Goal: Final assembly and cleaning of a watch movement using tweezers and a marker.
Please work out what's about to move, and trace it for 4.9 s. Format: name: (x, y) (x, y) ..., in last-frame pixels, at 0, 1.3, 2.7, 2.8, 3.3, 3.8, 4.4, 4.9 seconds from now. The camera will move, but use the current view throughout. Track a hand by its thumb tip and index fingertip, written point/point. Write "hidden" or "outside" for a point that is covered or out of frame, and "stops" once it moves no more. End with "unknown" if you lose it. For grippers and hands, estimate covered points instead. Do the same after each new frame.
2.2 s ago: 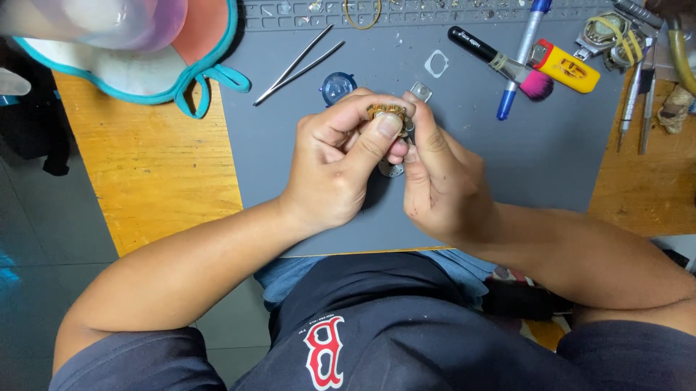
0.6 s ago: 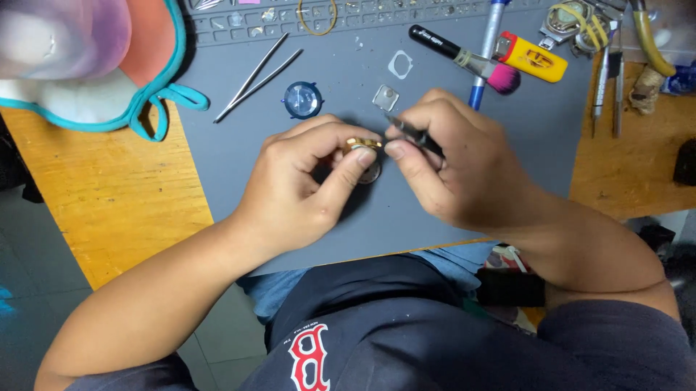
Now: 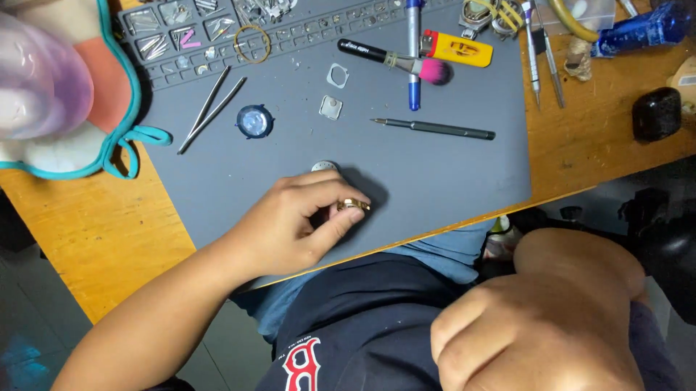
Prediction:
gold watch case: (351, 205) (298, 186) (288, 159) (289, 158) (287, 161) (291, 164) (292, 163) (248, 117)
metal tweezers: (210, 111) (332, 93) (380, 126) (378, 128) (372, 124) (374, 129) (373, 126) (344, 127)
left hand: (361, 213)/(370, 207) (304, 202)/(321, 186) (289, 168)/(309, 167) (290, 167)/(309, 170) (291, 165)/(299, 156) (292, 170)/(305, 168) (291, 172)/(308, 173) (228, 116)/(271, 111)
right hand: (444, 222)/(448, 230) (319, 115)/(316, 98) (343, 145)/(358, 116) (341, 149)/(356, 123) (339, 144)/(354, 117) (359, 146)/(364, 124) (349, 156)/(362, 118) (363, 145)/(354, 109)

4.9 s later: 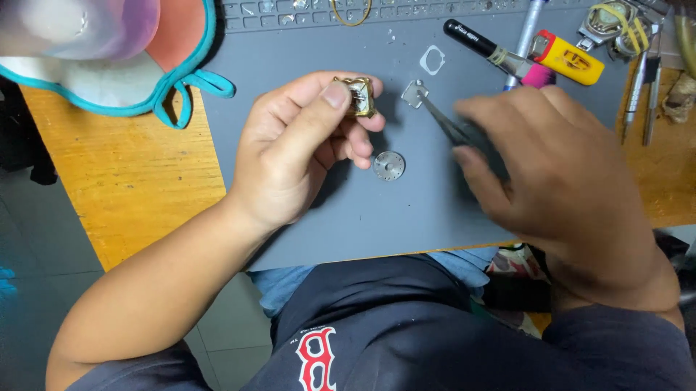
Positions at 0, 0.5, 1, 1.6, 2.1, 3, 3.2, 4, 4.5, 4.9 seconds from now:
gold watch case: (357, 97) (391, 135) (390, 131) (394, 120) (398, 122) (399, 132) stops
small watch movement: (358, 97) (392, 137) (390, 132) (394, 121) hidden hidden hidden hidden hidden hidden
metal tweezers: (451, 128) (450, 149) (450, 149) (453, 129) (428, 114) stops
black precision screwdriver: (463, 104) (463, 104) hidden hidden (479, 116) (422, 136) (423, 137) (420, 144) (421, 142) (427, 147)
left hand: (341, 92)/(378, 93) (387, 142)/(411, 134) (388, 140)/(412, 124) (397, 135)/(410, 108) (401, 130)/(413, 117) (400, 137)/(411, 133) (401, 134)/(412, 134) (403, 132)/(417, 128) stops
right hand: (463, 152)/(464, 109) outside (478, 181)/(477, 163) (455, 146)/(450, 100) (490, 121)/(504, 126) (431, 146)/(427, 122) (433, 147)/(428, 123) (434, 157)/(428, 141) (430, 147)/(427, 134) (430, 153)/(429, 133)

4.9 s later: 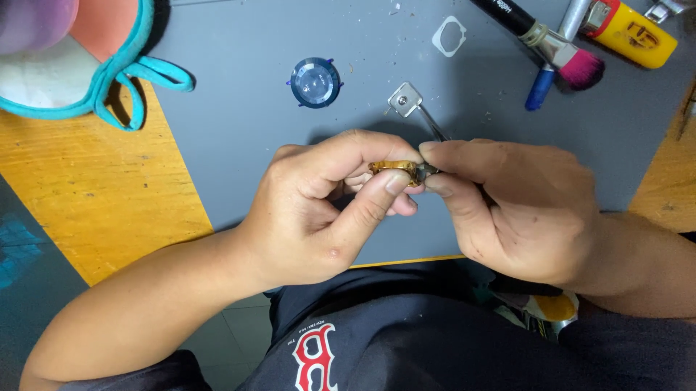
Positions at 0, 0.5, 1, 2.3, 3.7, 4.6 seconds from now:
gold watch case: (396, 171) (392, 175) (390, 173) (394, 181) (401, 187) (407, 193)
black precision screwdriver: (435, 172) (439, 174) (453, 179) (476, 190) (482, 196) (490, 203)
left hand: (401, 177)/(418, 162) (398, 184)/(417, 174) (395, 181)/(414, 174) (401, 185)/(417, 179) (404, 197)/(402, 170) (409, 201)/(407, 181)
right hand: (438, 177)/(438, 151) (438, 182)/(440, 152) (442, 177)/(439, 148) (442, 184)/(442, 155) (440, 188)/(443, 156) (446, 191)/(442, 179)

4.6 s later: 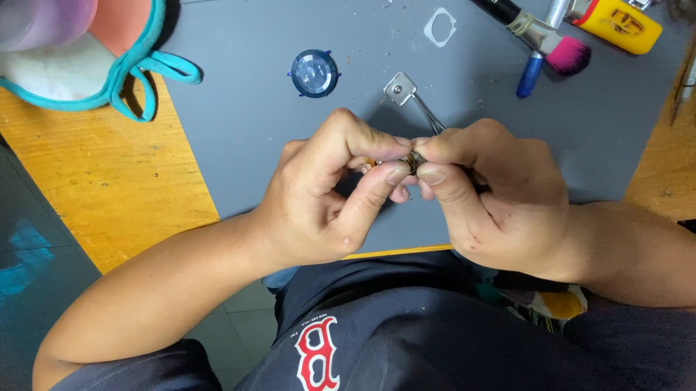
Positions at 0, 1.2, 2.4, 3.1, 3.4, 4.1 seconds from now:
gold watch case: (396, 164) (396, 166) (363, 123) (387, 120) (390, 124) (397, 122)
black precision screwdriver: (476, 177) (477, 152) (456, 97) (461, 148) stops
left hand: (397, 170)/(395, 153) (400, 178)/(393, 145) (369, 125)/(374, 107) (379, 139)/(395, 86) (374, 148)/(395, 92) (382, 134)/(402, 126)
right hand: (436, 167)/(432, 156) (427, 151)/(420, 153) (420, 88)/(416, 92) (399, 131)/(406, 119) (401, 128)/(406, 126) (410, 135)/(414, 111)

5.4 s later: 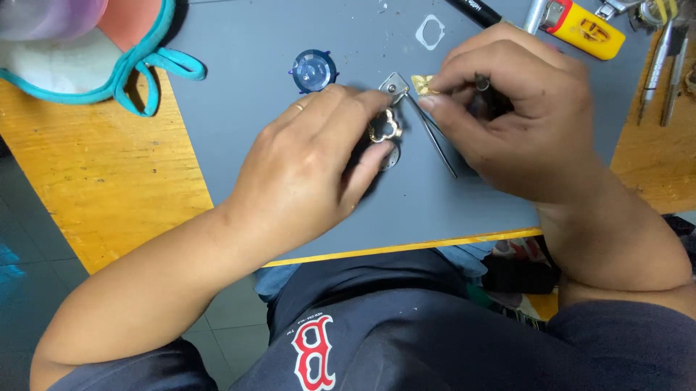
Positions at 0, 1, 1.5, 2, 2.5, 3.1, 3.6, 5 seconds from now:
small watch movement: (424, 85) (411, 144) (411, 154) (409, 152) (410, 155) (415, 160) (386, 114) (389, 124)
black precision screwdriver: (486, 96) (473, 157) (475, 167) (469, 169) (461, 166) (466, 174) (446, 138) (416, 137)
left hand: (389, 140)/(386, 105) (402, 170)/(399, 156) (407, 181)/(410, 135) (407, 176)/(416, 131) (408, 177)/(414, 140) (411, 186)/(418, 146) (369, 121)/(400, 89) (379, 119)/(405, 104)
right hand: (419, 88)/(434, 86) (421, 154)/(427, 129) (428, 164)/(421, 140) (425, 158)/(423, 145) (414, 156)/(424, 147) (417, 164)/(431, 158) (449, 150)/(437, 95) (438, 130)/(427, 132)

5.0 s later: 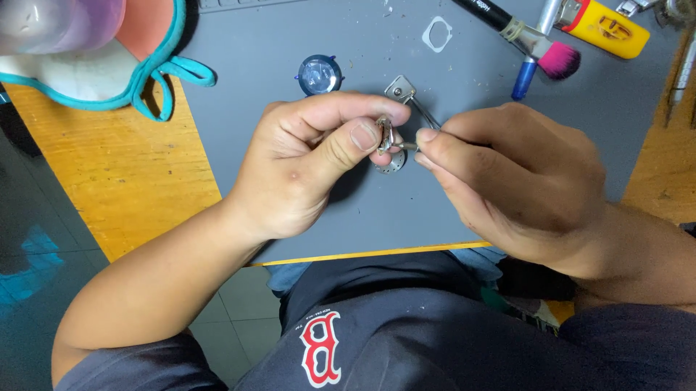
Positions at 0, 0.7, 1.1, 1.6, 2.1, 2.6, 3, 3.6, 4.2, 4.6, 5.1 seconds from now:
small watch movement: (384, 135) (380, 145) (384, 167) (388, 163) (387, 165) (392, 173) (392, 174) (393, 175) (414, 173) (414, 181) (417, 183)
black precision screwdriver: (413, 147) (474, 158) (426, 172) (476, 161) (418, 173) (418, 181) (418, 182) (416, 183) (481, 187) (469, 201) (473, 194)
left hand: (373, 130)/(402, 114) (388, 178)/(369, 130) (407, 197)/(371, 158) (409, 184)/(379, 151) (409, 192)/(371, 148) (411, 201)/(379, 161) (409, 199)/(372, 163) (408, 199)/(372, 161) (413, 196)/(392, 106) (413, 199)/(401, 113) (413, 203)/(408, 158)
right hand: (437, 139)/(424, 142) (480, 141)/(454, 131) (460, 182)/(446, 170) (461, 160)/(434, 162) (447, 171)/(432, 166) (445, 182)/(434, 179) (439, 190)/(427, 176) (431, 187)/(428, 175) (441, 160)/(420, 157) (433, 171)/(418, 167) (434, 175)/(426, 173)

